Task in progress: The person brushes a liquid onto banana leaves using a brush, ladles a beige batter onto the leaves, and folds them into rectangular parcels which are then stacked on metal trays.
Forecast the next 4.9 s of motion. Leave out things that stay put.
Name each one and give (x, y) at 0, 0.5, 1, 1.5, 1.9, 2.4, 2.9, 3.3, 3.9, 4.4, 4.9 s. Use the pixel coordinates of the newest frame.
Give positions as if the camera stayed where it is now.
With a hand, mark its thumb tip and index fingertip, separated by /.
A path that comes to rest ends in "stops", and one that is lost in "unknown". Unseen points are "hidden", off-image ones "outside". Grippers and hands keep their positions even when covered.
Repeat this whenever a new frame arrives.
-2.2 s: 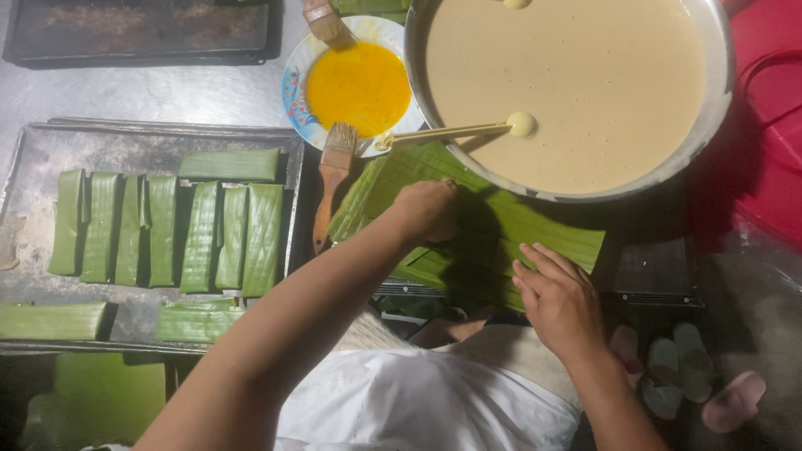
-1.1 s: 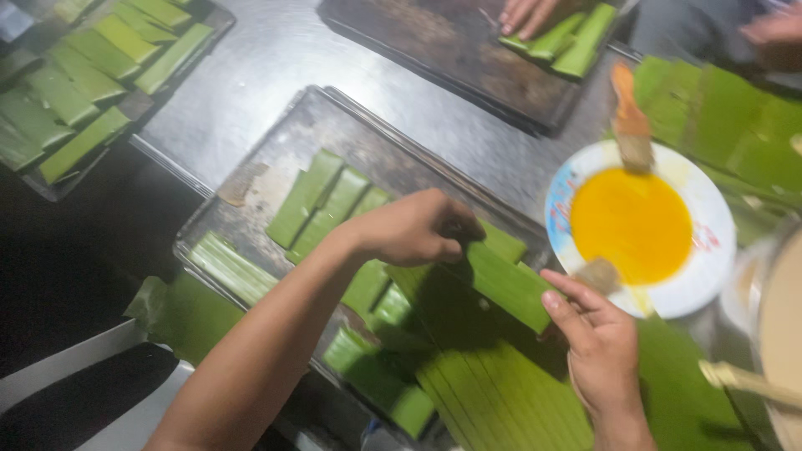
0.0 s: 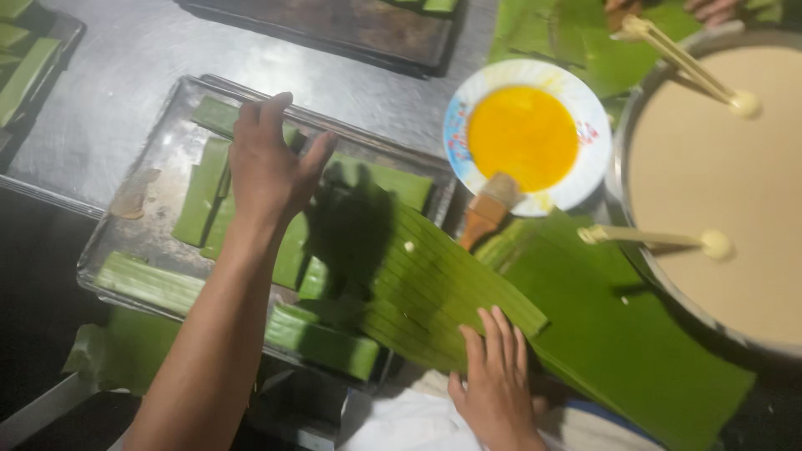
wooden-handled pastry brush: (485, 214) (485, 214) (500, 215) (599, 381) (649, 415) (568, 274) (649, 343) stops
pale yellow plastic ladle: (658, 239) (658, 239) (658, 239) (658, 239) (658, 239) (658, 239) (682, 180) (655, 323) (739, 272) (644, 233) (644, 233)
ribbed banana leaf sheet: (432, 288) (472, 323) hidden hidden hidden hidden hidden hidden hidden hidden hidden
banana leaf wrapper: (627, 332) (627, 332) (627, 332) (627, 332) (627, 332) (627, 332) (627, 332) (627, 332) (627, 332) (619, 366) (625, 349)
left hand: (329, 142)/(287, 103) (446, 234)/(434, 209) (479, 240)/(473, 222) (548, 401)/(543, 363) (572, 415)/(578, 383) (493, 243)/(493, 232) (639, 185)/(652, 179) (612, 303)/(600, 294) (723, 316)/(747, 294) (535, 290)/(546, 274) (568, 310)/(575, 298)
right hand: (454, 376)/(470, 334) (534, 432)/(540, 421) (610, 438)/(630, 410) (656, 437)/(659, 426) (665, 434)/(674, 435) (672, 435)/(682, 439) (669, 434)/(680, 432) (667, 433)/(675, 429) (676, 446)/(677, 443) (713, 415)/(719, 399) (712, 413)/(713, 393)

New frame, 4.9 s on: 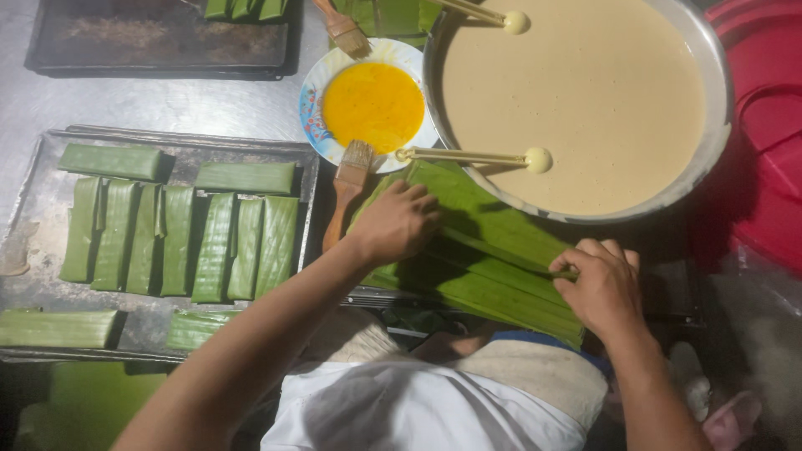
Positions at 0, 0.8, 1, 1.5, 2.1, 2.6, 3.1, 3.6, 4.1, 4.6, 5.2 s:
wooden-handled pastry brush: (347, 188) (347, 188) (347, 188) (347, 188) (347, 188) (347, 188) (347, 188) (347, 188) (315, 176) (423, 228) (449, 289)
banana leaf wrapper: (482, 257) (464, 257) (463, 260) (468, 261) (456, 270) (210, 232) (39, 256) (45, 250) stops
left hand: (424, 237)/(429, 226) (498, 325)/(471, 247) (430, 250)/(425, 228) (450, 230)/(443, 222) (465, 311)/(465, 245) (149, 283)/(142, 255) (6, 293)/outside (69, 230)/(53, 221) (332, 208)/(326, 191) (402, 269)/(407, 247) (417, 316)/(426, 295)
right hand: (557, 285)/(555, 269) (513, 297)/(514, 275) (513, 294)/(512, 274) (514, 298)/(511, 279) (515, 296)/(512, 276) (234, 217)/(233, 174) (26, 235)/(25, 223) (400, 283)/(403, 262) (514, 326)/(525, 308) (522, 313)/(529, 304) (520, 317)/(527, 309)

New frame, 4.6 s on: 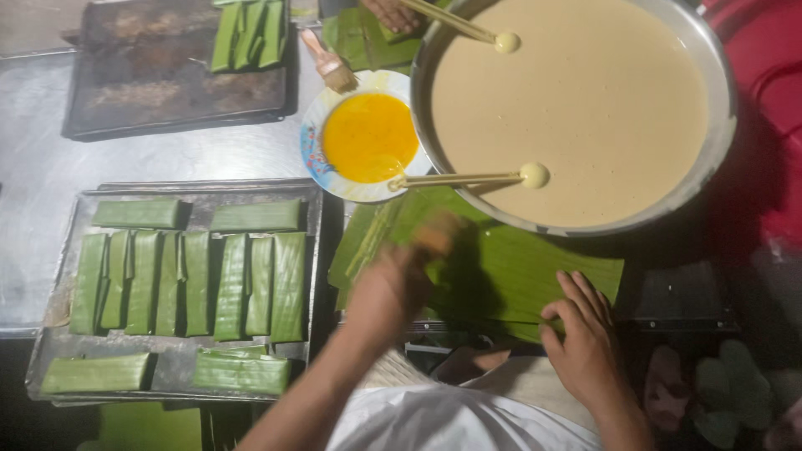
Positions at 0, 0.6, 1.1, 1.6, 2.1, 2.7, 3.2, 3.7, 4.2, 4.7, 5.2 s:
wooden-handled pastry brush: (432, 239) (461, 303) (360, 205) (351, 214) stops
pale yellow plastic ladle: (471, 179) (471, 179) (471, 179) (428, 147) (450, 279) (469, 180) stops
banana leaf wrapper: (508, 269) (508, 269) (508, 269) (508, 269) (508, 269) (490, 272) (491, 277) (495, 276) (468, 282) (482, 284) (478, 280)
left hand: (418, 281)/(423, 258) (434, 328)/(444, 307) (378, 192)/(376, 172) (396, 138)/(389, 146) (414, 289)/(419, 276) (418, 337)/(436, 308) (422, 247)/(430, 210) (420, 271)/(421, 261) (557, 371)/(543, 283) (448, 263)/(447, 256) (460, 253)/(463, 249)
right hand: (546, 327)/(554, 318) (544, 331)/(551, 323) (540, 328)/(550, 326) (541, 326)/(552, 326) (548, 333)/(561, 330) (548, 350)/(555, 346) (560, 297)/(567, 267) (571, 312)/(566, 293) (553, 320)/(565, 303) (538, 322)/(533, 309) (540, 323)/(529, 308)

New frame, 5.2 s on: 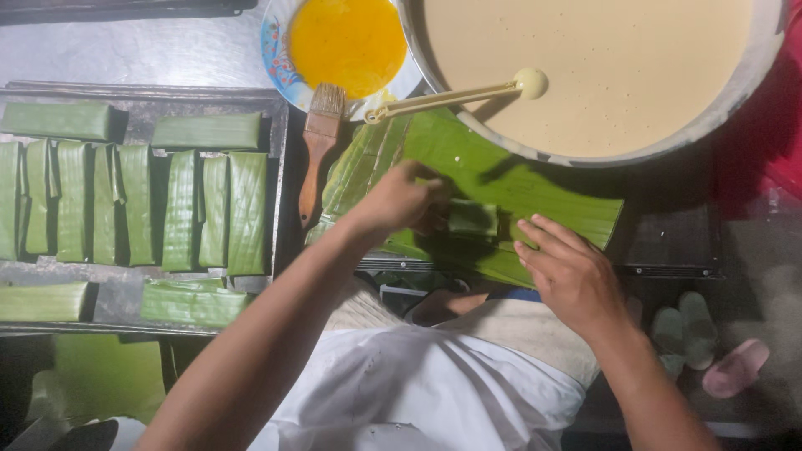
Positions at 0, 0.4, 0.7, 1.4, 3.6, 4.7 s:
banana leaf wrapper: (461, 220) (472, 232) (459, 209) (24, 180) outside outside
metal baking tray: (125, 213) (125, 213) (125, 213) (125, 213) (133, 202) outside
left hand: (445, 189)/(448, 186) (493, 289)/(479, 215) (390, 232)/(400, 209) outside (112, 338)/(114, 327) (54, 321)/(64, 305)
right hand: (527, 262)/(517, 247) (541, 259)/(536, 242) (480, 221)/(483, 184) outside unknown

